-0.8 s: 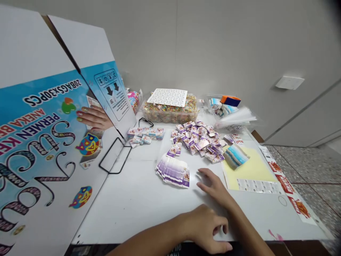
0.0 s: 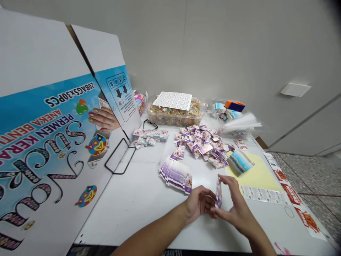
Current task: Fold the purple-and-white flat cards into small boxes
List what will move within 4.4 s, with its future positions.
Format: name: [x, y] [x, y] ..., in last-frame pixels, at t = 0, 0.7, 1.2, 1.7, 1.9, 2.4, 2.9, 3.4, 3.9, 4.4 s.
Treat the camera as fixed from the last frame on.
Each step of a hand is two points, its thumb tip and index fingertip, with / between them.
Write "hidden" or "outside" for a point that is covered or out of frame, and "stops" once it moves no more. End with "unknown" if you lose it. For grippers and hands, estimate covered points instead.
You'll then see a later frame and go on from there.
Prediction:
purple-and-white card box: [219, 192] [213, 217] [209, 209] [208, 206] [211, 193] [213, 193] [210, 192] hidden hidden hidden
purple-and-white card box: [188, 183] [188, 183] [188, 183] [188, 183] [188, 183] [188, 183] [188, 183] [188, 183] [188, 183] [205, 179]
left hand: [210, 188]/[217, 203] [219, 202]/[219, 220] [209, 188]/[219, 211] [210, 191]/[216, 203] [218, 191]/[216, 192] [219, 192]/[220, 192] [217, 190]/[215, 192] [193, 187]/[201, 190] [203, 208]/[209, 215] [197, 190]/[201, 201]
right hand: [211, 205]/[216, 176] [221, 212]/[217, 198] [216, 204]/[211, 192] [215, 197]/[215, 200] [219, 191]/[220, 183] [222, 185]/[219, 188] [216, 192]/[214, 186] [213, 174]/[208, 168] [186, 193]/[185, 174] [204, 185]/[210, 170]

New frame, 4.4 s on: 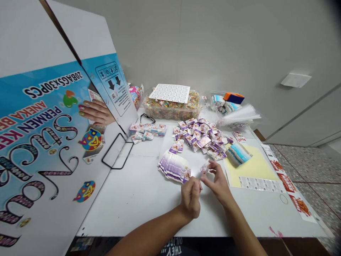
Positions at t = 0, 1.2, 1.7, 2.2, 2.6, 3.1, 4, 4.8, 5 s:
purple-and-white card box: [204, 171] [209, 207] [204, 198] [211, 188] [211, 196] [209, 188] [211, 189] [211, 198] [213, 198]
left hand: [197, 182]/[200, 192] [216, 185]/[220, 200] unknown
right hand: [203, 177]/[209, 162] [215, 197]/[210, 188] [207, 192]/[207, 189] [213, 182]/[213, 189] [213, 184]/[213, 195] [208, 184]/[208, 181] [214, 188]/[210, 185] [215, 188]/[211, 188] [216, 192]/[211, 189]

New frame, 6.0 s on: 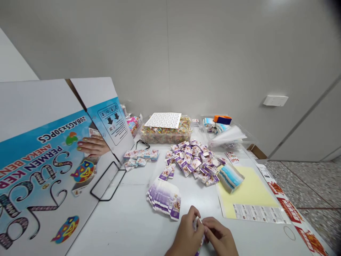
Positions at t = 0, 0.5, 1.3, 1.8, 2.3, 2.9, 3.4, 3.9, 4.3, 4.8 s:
purple-and-white card box: [176, 206] [176, 206] [176, 206] [176, 207] [183, 227] outside outside outside outside outside
purple-and-white card box: hidden hidden hidden hidden [173, 225] [182, 226] stops
left hand: [201, 220]/[200, 220] [206, 226]/[205, 211] [164, 226]/[166, 235] [169, 226]/[170, 238] [168, 233]/[174, 239] outside outside outside [191, 250]/outside outside/[200, 255]
right hand: [204, 228]/[200, 227] [208, 224]/[204, 212] [203, 191]/[199, 180] [175, 224]/[176, 192] [183, 251]/[187, 204] outside outside outside outside outside/[200, 247]

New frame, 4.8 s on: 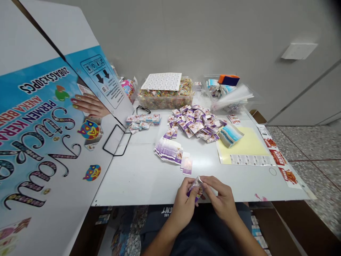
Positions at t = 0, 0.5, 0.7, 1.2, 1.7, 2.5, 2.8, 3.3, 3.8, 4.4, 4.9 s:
purple-and-white card box: [195, 190] [198, 192] [199, 191] [195, 192] [196, 191] [185, 176] [195, 144] stops
purple-and-white card box: [186, 164] [186, 164] [186, 164] [186, 164] [186, 164] [186, 164] [186, 164] [188, 175] [194, 213] [192, 221] [185, 220]
left hand: [199, 184]/[200, 184] [200, 186]/[200, 186] [201, 188]/[203, 187] [198, 188]/[200, 188] [197, 188]/[201, 185] [186, 174]/[182, 168] [190, 153]/[181, 135] [179, 186]/[183, 184] [183, 202]/[190, 209] [186, 193]/[202, 206] [186, 193]/[198, 202]
right hand: [205, 185]/[200, 179] [205, 185]/[201, 180] [208, 184]/[203, 181] [204, 190]/[200, 184] [204, 187]/[199, 183] [204, 170]/[202, 169] [204, 171]/[202, 171] [183, 194]/[186, 171] [203, 227]/[193, 219] [190, 232]/[187, 204] [189, 219]/[186, 220]

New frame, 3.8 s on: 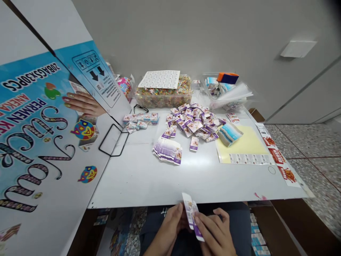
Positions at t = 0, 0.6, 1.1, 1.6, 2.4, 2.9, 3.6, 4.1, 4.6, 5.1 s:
purple-and-white card box: [193, 216] [191, 224] [184, 224] [194, 203] [194, 196] [193, 193] [205, 165] [212, 150] stops
purple-and-white card box: [177, 156] [177, 156] [177, 156] [177, 156] [177, 156] [177, 156] [177, 156] [177, 156] [187, 170] [194, 210]
left hand: [181, 203]/[189, 210] [184, 194]/[202, 207] [185, 195]/[198, 203] [192, 192]/[197, 195] [196, 186]/[198, 188] [195, 187]/[199, 185] [186, 183]/[184, 175] [193, 188]/[193, 183] [191, 188]/[193, 190] [193, 203]/[203, 203]
right hand: [202, 229]/[192, 220] [190, 233]/[186, 206] [189, 220]/[185, 222] [200, 200]/[190, 197] [203, 190]/[197, 184] [203, 187]/[197, 186] [212, 160]/[211, 150] [178, 168]/[176, 149] [184, 183]/[186, 152] [196, 239]/[189, 188]

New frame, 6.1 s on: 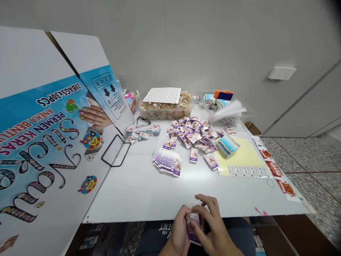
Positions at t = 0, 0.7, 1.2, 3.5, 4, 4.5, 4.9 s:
purple-and-white card box: [194, 228] [200, 217] [196, 216] hidden hidden hidden hidden
left hand: [192, 208]/[195, 211] [203, 212]/[206, 209] [200, 210]/[204, 207] unknown
right hand: [195, 221]/[191, 209] [204, 206]/[205, 198] [204, 203]/[202, 203] unknown

